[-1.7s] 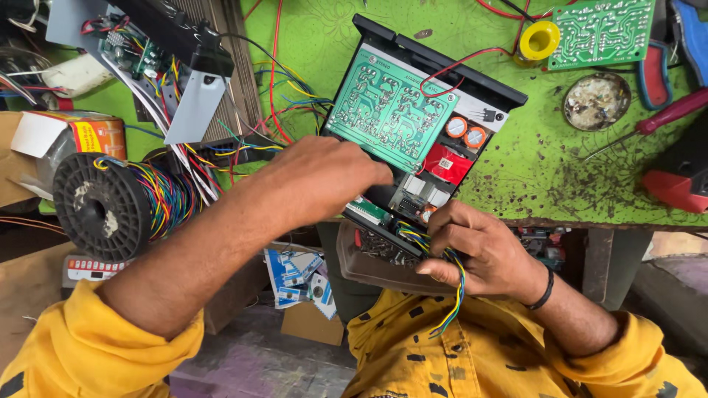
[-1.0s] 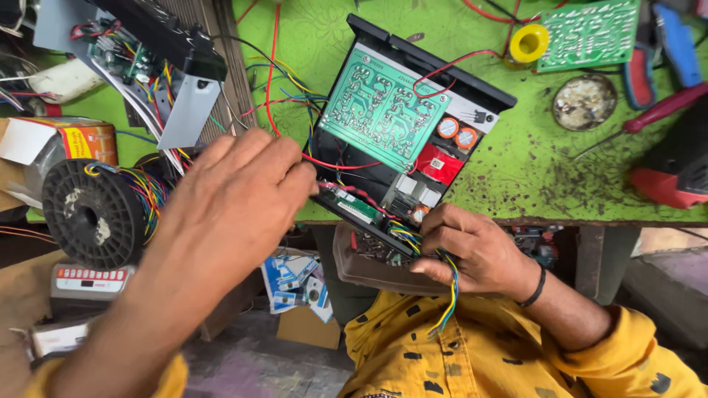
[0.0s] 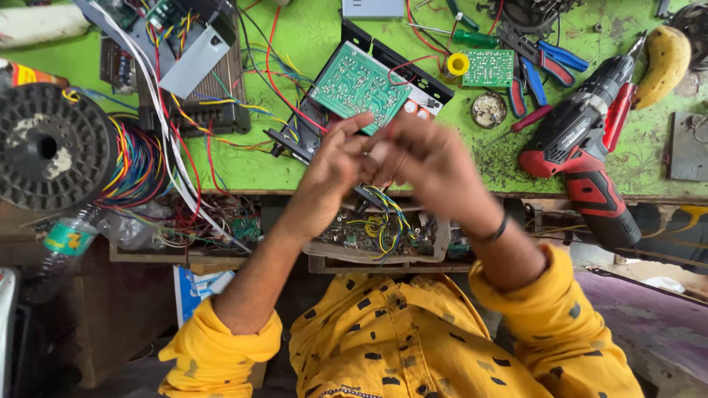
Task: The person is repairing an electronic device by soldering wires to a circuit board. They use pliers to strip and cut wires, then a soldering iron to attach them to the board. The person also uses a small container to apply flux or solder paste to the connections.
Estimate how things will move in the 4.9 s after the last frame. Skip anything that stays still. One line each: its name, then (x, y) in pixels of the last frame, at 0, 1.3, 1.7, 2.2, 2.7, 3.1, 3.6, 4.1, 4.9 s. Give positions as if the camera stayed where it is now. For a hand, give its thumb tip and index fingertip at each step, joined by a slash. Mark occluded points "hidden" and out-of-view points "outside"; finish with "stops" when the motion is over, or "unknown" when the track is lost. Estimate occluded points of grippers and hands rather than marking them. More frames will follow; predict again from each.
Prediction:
open black electronic device with green circuit board: (360, 108) (336, 116) (337, 115) (346, 108) (344, 102) (349, 94) (351, 91) (348, 93) (338, 97)
long red wire: (274, 88) (237, 77) (237, 75) (250, 70) (248, 61) (265, 54) stops
short thin piece of wire: hidden hidden hidden hidden hidden (412, 69) (402, 71) (393, 72) (414, 95)
left hand: (381, 163)/(380, 137) (332, 142)/(329, 139) (336, 137)/(336, 137) (343, 134)/(346, 135) (349, 127)/(346, 127) (362, 139)/(344, 132) (351, 140)/(348, 133) (356, 144)/(347, 140) (411, 103)/(416, 92)
right hand: (378, 150)/(375, 150) (384, 141)/(384, 127) (378, 132)/(376, 114) (384, 136)/(386, 110) (377, 118)/(381, 112) (419, 38)/(427, 36) (397, 98)/(392, 71) (405, 82)/(397, 81) (419, 100)/(422, 91)

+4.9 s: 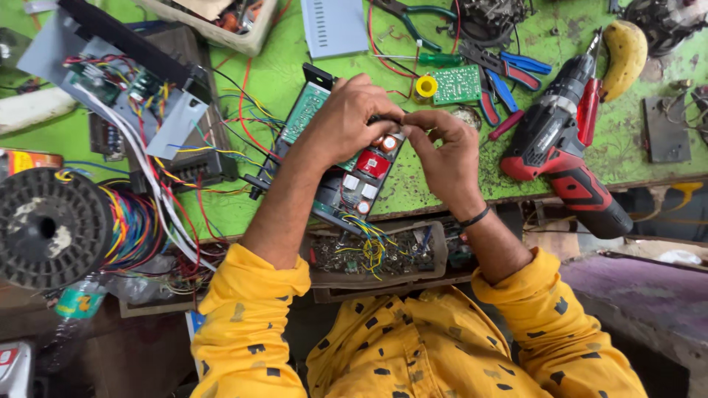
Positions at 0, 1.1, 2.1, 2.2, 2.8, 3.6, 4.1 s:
open black electronic device with green circuit board: (326, 149) (342, 152) stops
cutting pliers with red and blue handles: (494, 73) (478, 62) (460, 139) (460, 151) (463, 157) (450, 154) (436, 142)
short thin piece of wire: (400, 122) (389, 101) (396, 108) (395, 109) (409, 104) (424, 113) (414, 101)
left hand: (398, 130)/(402, 118) (394, 108)/(392, 100) (396, 118)/(396, 106) (395, 119)/(395, 107) (407, 106)/(403, 101) (421, 117)/(418, 115) (411, 108)/(408, 105)
right hand: (406, 126)/(407, 117) (467, 91)/(511, 46) (438, 156)/(440, 157) (429, 166)/(433, 167) (449, 182)/(445, 147) (429, 188)/(428, 161) (424, 164)/(437, 131)

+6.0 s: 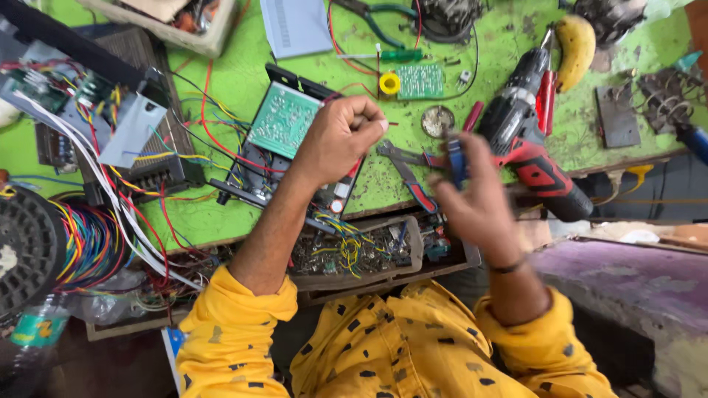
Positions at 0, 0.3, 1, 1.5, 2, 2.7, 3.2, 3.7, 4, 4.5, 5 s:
cutting pliers with red and blue handles: (407, 168) (407, 168) (407, 168) (407, 168) (407, 168) (403, 160) (450, 129) (400, 158) (391, 157) (390, 164) (395, 170)
blue-handled wire stripper: (456, 158) (411, 169) (495, 72) (496, 39) hidden hidden (497, 47) stops
short thin piece of wire: (391, 124) (394, 135) (362, 96) (341, 79) (329, 85) (342, 98) (357, 113) (373, 125) (372, 131) (373, 130) (373, 137)
left hand: (384, 124)/(381, 131) (393, 137)/(389, 141) (369, 102)/(368, 103) (341, 80)/(334, 87) (325, 96)/(328, 94) (344, 99)/(340, 99) (355, 113)/(351, 115) (370, 132)/(365, 126) (373, 134)/(368, 131) (372, 138)/(367, 134) (371, 141)/(360, 139)
right hand: (443, 163)/(454, 130) (399, 186)/(415, 142) (461, 86)/(498, 55) (437, 90)/(462, 61) (472, 210)/(475, 188) (402, 184)/(424, 168) (464, 126)/(455, 117) (388, 171)/(399, 135) (384, 173)/(391, 137) (388, 181)/(397, 164) (385, 193)/(382, 176)

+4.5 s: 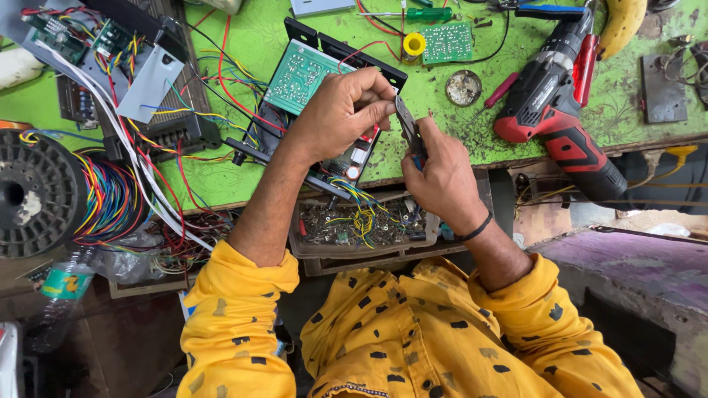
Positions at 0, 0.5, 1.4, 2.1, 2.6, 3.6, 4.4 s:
cutting pliers with red and blue handles: (410, 133) (416, 139) (409, 123) (407, 129) (428, 119) (406, 128) (410, 129)
short thin piece of wire: (395, 98) (394, 106) (391, 91) (392, 93) (384, 79) (389, 88) (392, 91)
left hand: (393, 108)/(388, 102) (392, 111)/(381, 107) (387, 95)/(384, 94) (390, 104)/(382, 103) (384, 83)/(383, 79) (389, 95)/(385, 101) (391, 99)/(388, 99)
right hand: (407, 154)/(417, 136) (404, 166)/(401, 149) (401, 148)/(412, 109) (403, 152)/(409, 142) (418, 143)/(425, 110) (398, 150)/(403, 135) (397, 151)/(405, 121)

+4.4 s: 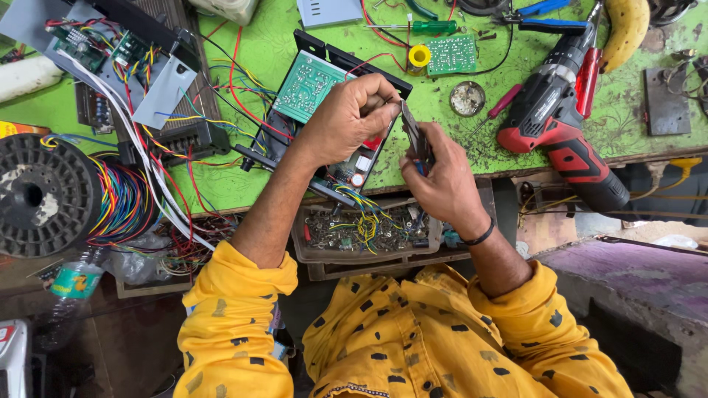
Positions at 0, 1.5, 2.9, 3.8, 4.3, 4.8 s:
cutting pliers with red and blue handles: (416, 138) (416, 140) (429, 160) (428, 167) (415, 137) (409, 138)
left hand: (398, 109)/(395, 109) (399, 111)/(394, 111) (188, 218)/(203, 209) (249, 209)/(228, 196) (396, 110)/(396, 102) (398, 112)/(393, 111)
right hand: (403, 160)/(411, 130) (401, 163)/(413, 142) (411, 168)/(413, 147) (411, 176)/(414, 154) (402, 157)/(404, 134) (399, 159)/(405, 139)

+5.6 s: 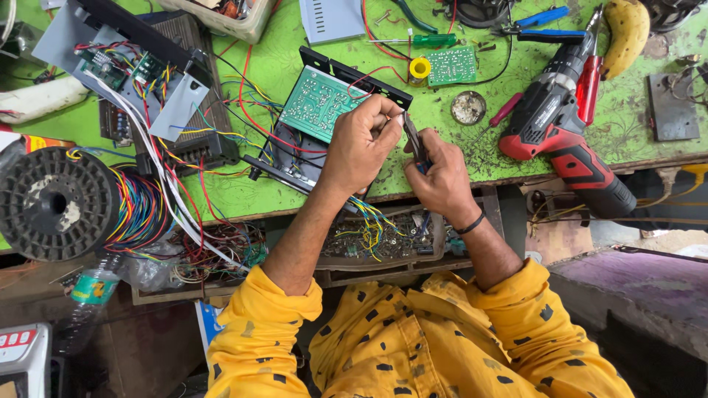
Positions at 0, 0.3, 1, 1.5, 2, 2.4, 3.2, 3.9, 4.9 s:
cutting pliers with red and blue handles: (415, 144) (415, 143) (466, 128) (425, 138) (425, 122) (436, 129) stops
short thin piece of wire: (402, 114) (402, 115) (397, 109) (387, 100) hidden hidden hidden hidden hidden
yellow and red wire strand: hidden hidden hidden hidden hidden hidden (169, 256) (160, 256) (140, 266)
left hand: (401, 120)/(396, 119) (399, 120)/(395, 119) (398, 111)/(394, 112) (389, 102)/(374, 71) (248, 264)/(276, 274) (328, 299)/(305, 282) (192, 269)/(176, 267) (171, 260)/(169, 267) (140, 270)/(146, 260)
right hand: (409, 160)/(415, 152) (410, 160)/(418, 154) (439, 150)/(447, 127) (414, 161)/(445, 118) (426, 162)/(433, 142) (474, 154)/(489, 173) (444, 271)/(444, 265) (441, 265)/(440, 259) (441, 268)/(439, 260)

